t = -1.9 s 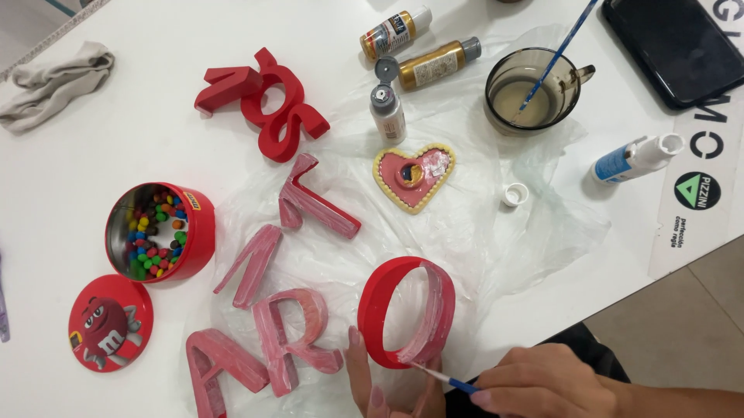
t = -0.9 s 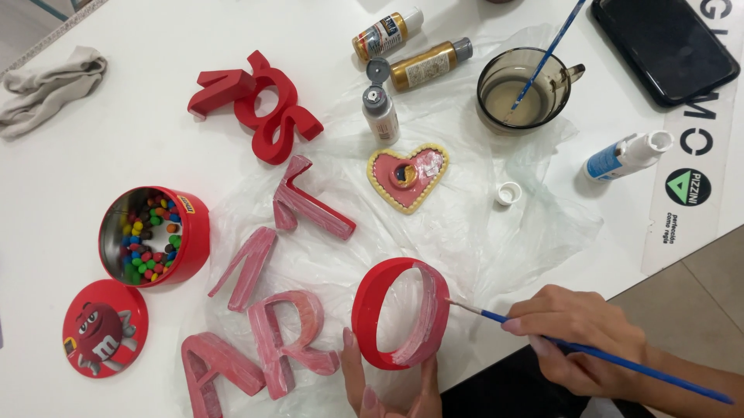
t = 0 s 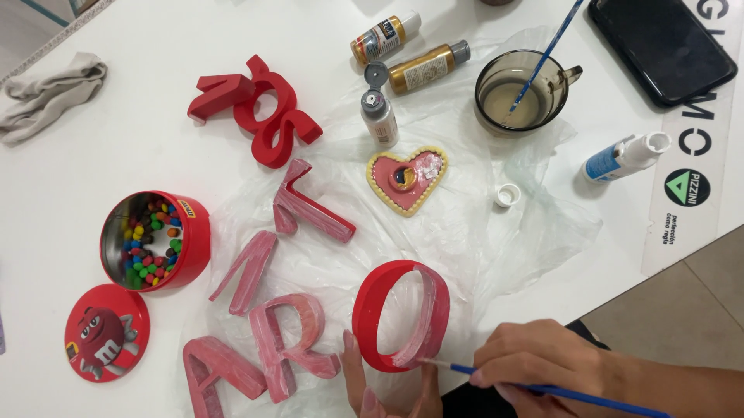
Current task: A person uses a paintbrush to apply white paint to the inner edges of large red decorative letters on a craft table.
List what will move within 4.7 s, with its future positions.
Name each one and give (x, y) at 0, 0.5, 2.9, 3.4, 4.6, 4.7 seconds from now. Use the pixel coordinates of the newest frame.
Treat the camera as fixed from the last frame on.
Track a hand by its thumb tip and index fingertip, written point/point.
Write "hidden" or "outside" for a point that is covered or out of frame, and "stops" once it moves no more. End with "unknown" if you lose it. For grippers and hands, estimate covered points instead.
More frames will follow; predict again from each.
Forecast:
blue-handled paintbrush: (558, 392) (565, 332) (474, 386) (566, 380) (494, 124) (540, 130)
left hand: (436, 339)/(363, 384) (433, 340)/(360, 379) (422, 355)/(355, 400) (428, 348)/(359, 400) (431, 346)/(338, 396) (448, 361)/(340, 333)
right hand: (493, 388)/(471, 378) (516, 335)/(490, 331) (483, 405)/(473, 385) (523, 367)/(504, 357) (453, 145)/(455, 151) (498, 145)/(483, 149)

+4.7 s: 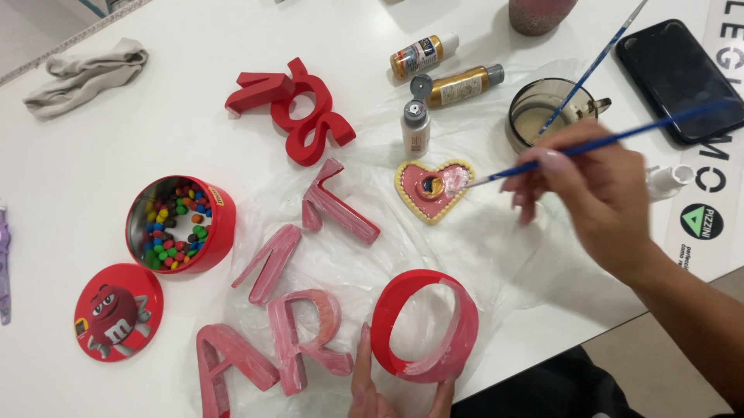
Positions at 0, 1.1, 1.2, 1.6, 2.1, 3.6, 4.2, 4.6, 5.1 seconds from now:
large red letter O: (424, 326) (475, 370) (468, 370) (471, 362) (477, 355) (473, 366) (478, 361) stops
blue-handled paintbrush: (587, 146) (523, 323) (535, 321) (562, 331) (534, 315) (556, 369) (510, 367) (496, 355) (504, 371)
left hand: (464, 367)/(360, 330) (419, 382)/(366, 363) (399, 394)/(364, 362) (393, 384)/(365, 358) (403, 379)/(373, 361) (416, 395)/(374, 372) (421, 382)/(376, 365) (405, 398)/(373, 371) (414, 386)/(373, 367)
right hand: (545, 157)/(528, 160) (505, 331)/(496, 326) (523, 326)/(512, 321) (550, 336)/(540, 330) (527, 318)/(516, 315) (516, 389)/(501, 365) (533, 389)/(513, 369) (538, 383)/(510, 369) (516, 403)/(522, 375)

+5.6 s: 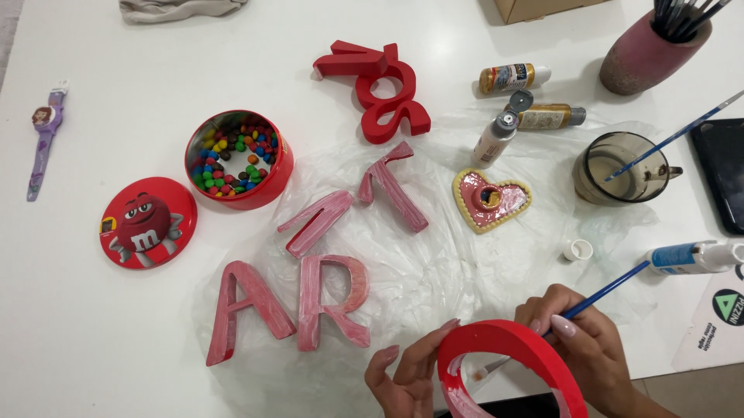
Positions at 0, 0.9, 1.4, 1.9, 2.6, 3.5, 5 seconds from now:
blue-handled paintbrush: (566, 317) (578, 350) (599, 396) (523, 385) (584, 367) (540, 379) (554, 326)
left hand: (449, 377)/(401, 351) (449, 381)/(403, 352) (442, 384)/(404, 351) (438, 373)/(402, 350) (445, 378)/(407, 348) (436, 376)/(403, 349) (440, 389)/(412, 363)
right hand: (554, 318)/(533, 330) (559, 354)/(530, 355) (539, 408)/(538, 385) (539, 412)/(536, 383) (550, 378)/(530, 372) (572, 397)/(541, 392) (535, 328)/(520, 342)

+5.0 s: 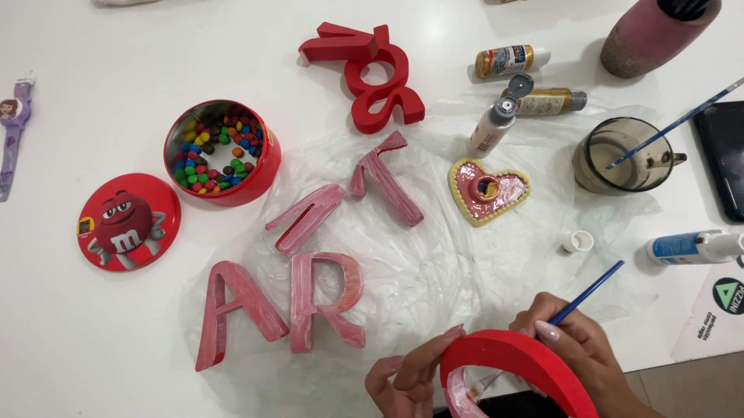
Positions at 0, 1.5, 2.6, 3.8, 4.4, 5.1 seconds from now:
large red letter O: (516, 389) (515, 388) (506, 391) (520, 392) (516, 386) (492, 348)
blue-handled paintbrush: (556, 320) (559, 337) (587, 352) (573, 335) (614, 379) (573, 365)
left hand: (439, 389)/(409, 361) (456, 371)/(409, 363) (457, 379)/(399, 360) (465, 390)/(416, 368) (441, 384)/(411, 361) (389, 361)/(390, 355)
right hand: (537, 322)/(520, 337) (540, 339)/(528, 356) (586, 356)/(564, 354) (557, 341)/(542, 350) (573, 379)/(574, 369) (583, 382)/(589, 366)

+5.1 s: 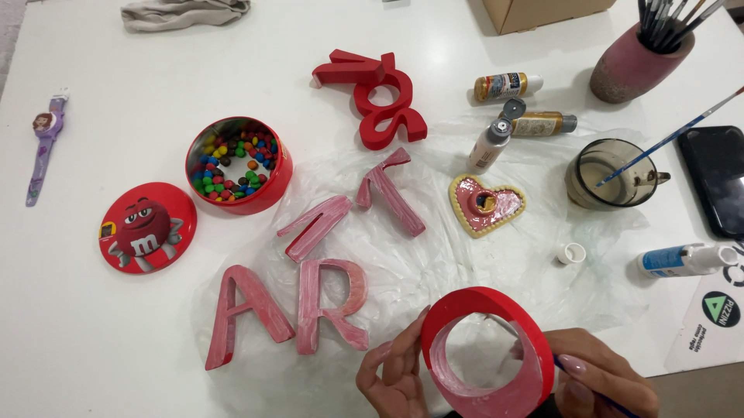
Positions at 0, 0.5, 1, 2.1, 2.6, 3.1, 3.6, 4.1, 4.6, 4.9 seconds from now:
large red letter O: (487, 353) (487, 348) (479, 348) (466, 343) (468, 345) (473, 345) (486, 360) (500, 373) (507, 372) (500, 370)
blue-handled paintbrush: (560, 363) (511, 344) (508, 333) (540, 369) (494, 330) (584, 362) (575, 351) (550, 319) (596, 380) (596, 392)
left hand: (388, 365)/(389, 359) (411, 365)/(398, 357) outside/(395, 363) (451, 415)/(390, 367) outside/(393, 371) (387, 377)/(392, 369) (401, 375)/(396, 375) (419, 387)/(402, 378) (426, 375)/(404, 374) (418, 389)/(402, 374)
right hand: (570, 379)/(574, 364) (519, 396)/(526, 362) (515, 388)/(528, 356) (543, 401)/(539, 362) (511, 387)/(527, 365) (553, 356)/(544, 341) (516, 366)/(508, 351) (523, 349)/(509, 337) (549, 382)/(523, 368) (540, 397)/(531, 367)

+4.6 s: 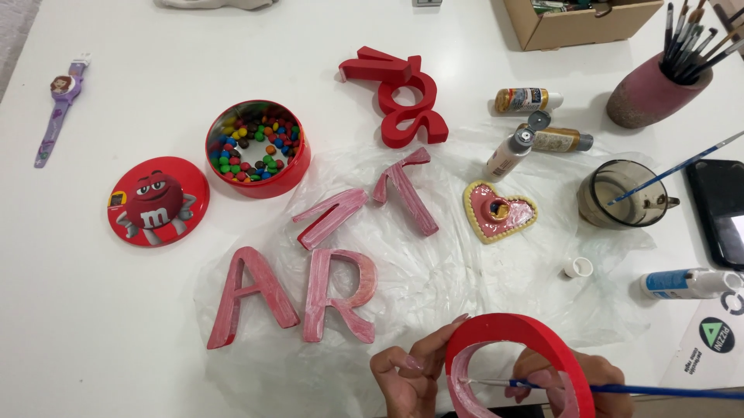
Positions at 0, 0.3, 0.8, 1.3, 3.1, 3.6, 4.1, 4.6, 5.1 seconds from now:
large red letter O: (518, 376) (513, 372) (514, 371) (516, 372) (518, 371) (516, 367) (515, 364) (511, 364) (508, 364)
blue-handled paintbrush: (610, 389) (605, 402) (601, 370) (587, 360) hidden hidden (505, 377) (528, 380) (532, 367)
left hand: (436, 373)/(414, 371) (431, 384)/(412, 369) (429, 365)/(412, 366) (419, 362)/(412, 368) (427, 375)/(415, 371) (425, 368)/(415, 367) stops
right hand: (564, 387)/(535, 373) (547, 403)/(539, 374) (555, 392)/(531, 367) (544, 369)/(539, 364) unknown

